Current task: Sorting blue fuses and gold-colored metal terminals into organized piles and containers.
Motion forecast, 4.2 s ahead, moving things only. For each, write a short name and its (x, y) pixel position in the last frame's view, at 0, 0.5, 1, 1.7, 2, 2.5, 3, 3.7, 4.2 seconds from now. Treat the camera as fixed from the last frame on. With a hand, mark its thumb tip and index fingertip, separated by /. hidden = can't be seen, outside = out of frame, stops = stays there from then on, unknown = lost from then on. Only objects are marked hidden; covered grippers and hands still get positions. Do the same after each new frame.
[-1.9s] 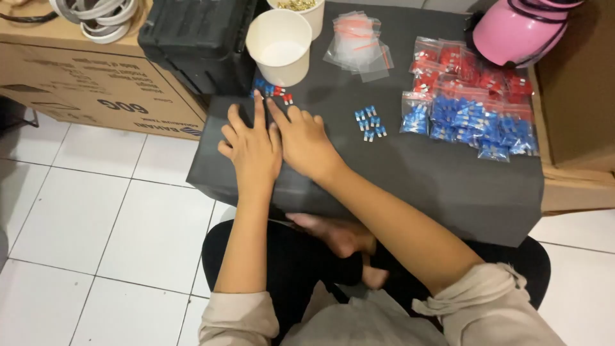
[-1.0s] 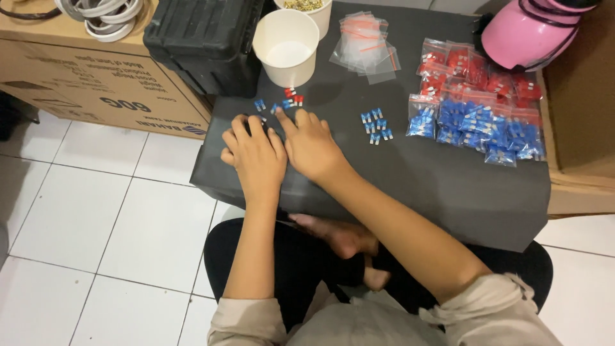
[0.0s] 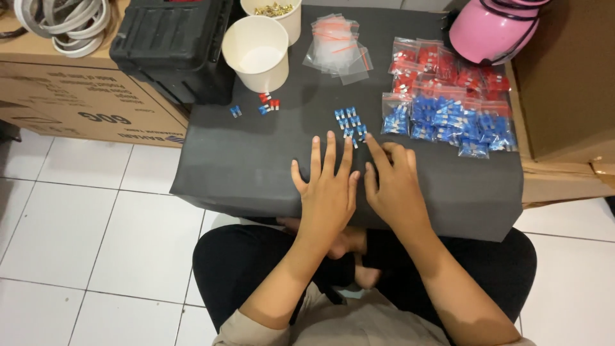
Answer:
blue blade fuse: (235, 111) (234, 112) (276, 127) (328, 146) (349, 153) (343, 145) stops
blue blade fuse: (264, 110) (263, 111) (282, 140) (340, 151) (361, 155) hidden hidden (351, 139) (351, 139)
left hand: (357, 173)/(351, 140) (269, 142)/(237, 114) (275, 158)/(254, 130) (337, 188)/(329, 153) (356, 193)/(352, 155) (340, 150)/(322, 107) (309, 117)/(286, 94) (324, 37)/(335, 11) (331, 55)/(334, 35)
right hand: (371, 164)/(366, 138) (279, 156)/(267, 122) (286, 173)/(282, 143) (339, 181)/(332, 152) (363, 185)/(366, 149) (352, 158)/(357, 117) (335, 137)/(337, 97) (365, 57)/(367, 26) (352, 62)/(353, 40)

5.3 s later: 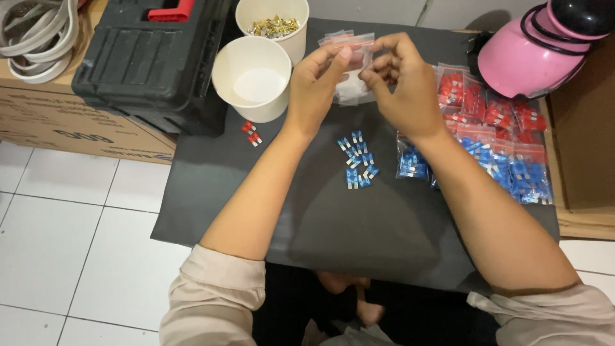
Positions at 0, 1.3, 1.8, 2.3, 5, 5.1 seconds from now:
small clear zip bag: (352, 60) (364, 75) (363, 84) (366, 73) hidden hidden
blue blade fuse: (357, 136) (357, 136) (357, 136) (357, 136) (354, 89) (354, 89)
left hand: (347, 52)/(359, 48) (369, 79)/(347, 79) (366, 87)/(373, 68) (314, 86)/(354, 52) unknown
right hand: (364, 71)/(373, 52) (376, 73)/(369, 77) (356, 83)/(354, 82) (361, 80)/(367, 66) (356, 110)/(359, 106) unknown

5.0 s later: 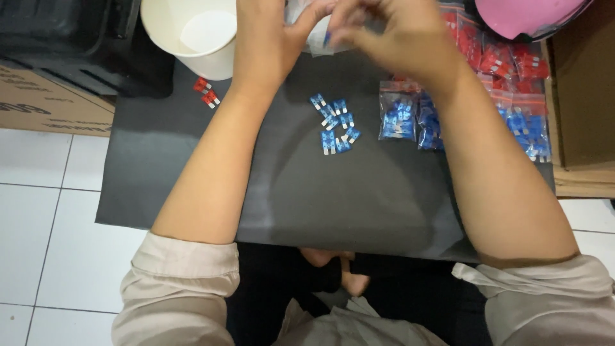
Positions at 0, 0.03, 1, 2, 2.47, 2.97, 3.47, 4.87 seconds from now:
small clear zip bag: hidden hidden (331, 14) (323, 2) (326, 2) (333, 1) (343, 16) (327, 1)
blue blade fuse: (318, 101) (318, 101) (318, 101) (318, 101) (318, 101) (331, 49) outside hidden
blue blade fuse: (340, 106) (340, 106) (340, 106) (340, 106) (340, 106) (340, 106) (340, 106) outside

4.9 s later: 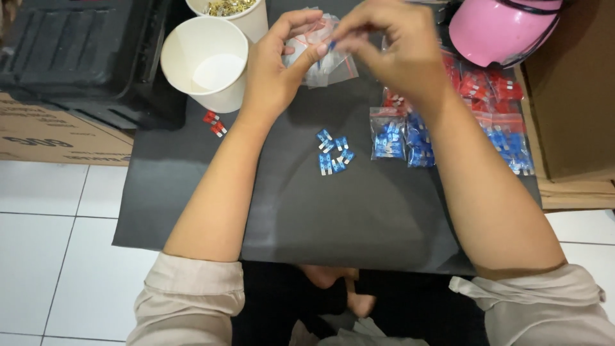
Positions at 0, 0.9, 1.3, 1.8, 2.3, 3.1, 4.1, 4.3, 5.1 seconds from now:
small clear zip bag: (317, 46) (317, 49) (319, 48) (316, 45) (321, 49) (317, 50) (325, 50) (320, 48) (330, 59)
blue blade fuse: (324, 136) (324, 136) (322, 137) (327, 136) (341, 21) hidden hidden hidden hidden
blue blade fuse: (341, 143) (341, 143) (341, 143) (341, 143) (341, 143) (341, 143) (339, 138) (337, 136) (332, 44)
left hand: (325, 47)/(319, 18) (325, 48)/(324, 22) (326, 51)/(325, 23) (324, 47)/(319, 17) (327, 52)/(328, 23) (325, 53)/(325, 26) (324, 41)/(329, 11) (315, 36)/(321, 6) (328, 55)/(333, 20)
right hand: (337, 37)/(335, 40) (328, 55)/(328, 60) (323, 136)/(310, 135) (326, 143)/(318, 134) (347, 16)/(347, 11) (323, 89)/(323, 87) (340, 134)/(334, 134) (340, 134)/(336, 134) (338, 32)/(333, 33)

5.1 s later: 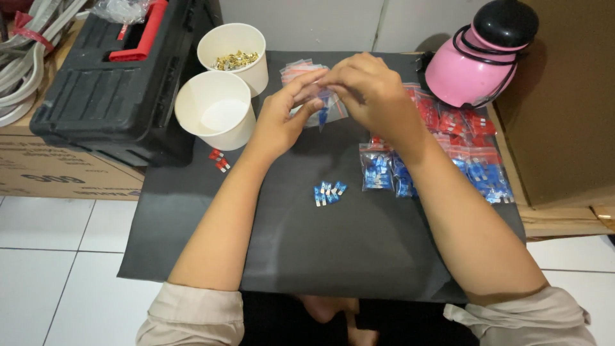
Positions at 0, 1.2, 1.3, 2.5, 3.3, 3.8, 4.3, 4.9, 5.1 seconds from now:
small clear zip bag: (323, 104) (311, 81) (306, 78) (314, 74) (316, 74) (312, 76) (313, 85) stops
left hand: (321, 101)/(325, 72) (308, 85)/(311, 69) (320, 92)/(316, 73) (319, 95)/(306, 75) (322, 97)/(310, 73) (307, 85)/(311, 81) (310, 90)/(317, 81) (307, 89)/(315, 90) (307, 88)/(303, 86)
right hand: (328, 83)/(324, 84) (323, 85)/(336, 58) (318, 91)/(335, 61) (322, 87)/(327, 65) (323, 81)/(332, 61) (324, 80)/(334, 58) (319, 86)/(328, 57) (319, 89)/(321, 60) (322, 86)/(321, 61)

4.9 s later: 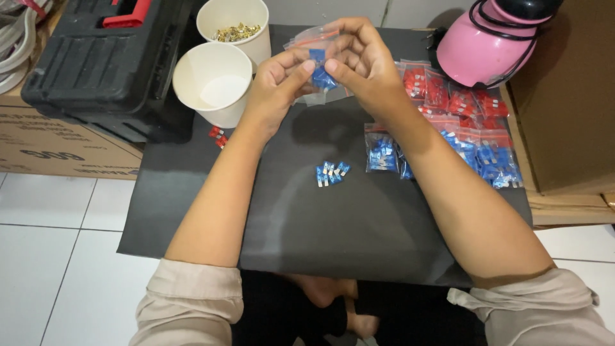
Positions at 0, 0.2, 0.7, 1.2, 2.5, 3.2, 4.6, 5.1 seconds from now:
small clear zip bag: (318, 60) (314, 59) (309, 53) (316, 50) (310, 51) (311, 63) (319, 68) (328, 87)
blue blade fuse: (328, 168) (328, 168) (328, 168) (328, 168) (328, 168) (328, 168) hidden (326, 60)
left hand: (312, 64)/(321, 65) (313, 62)/(309, 60) (306, 58)/(311, 46) (306, 54)/(318, 44) (290, 55)/(311, 19) (308, 64)/(307, 34) (315, 57)/(319, 36) (337, 87)/(329, 55)
right hand: (326, 62)/(328, 31) (329, 59)/(328, 32) (330, 56)/(337, 27) (325, 65)/(344, 26) (321, 82)/(322, 57) (325, 68)/(325, 73) (336, 64)/(343, 58) (337, 51)/(329, 54)

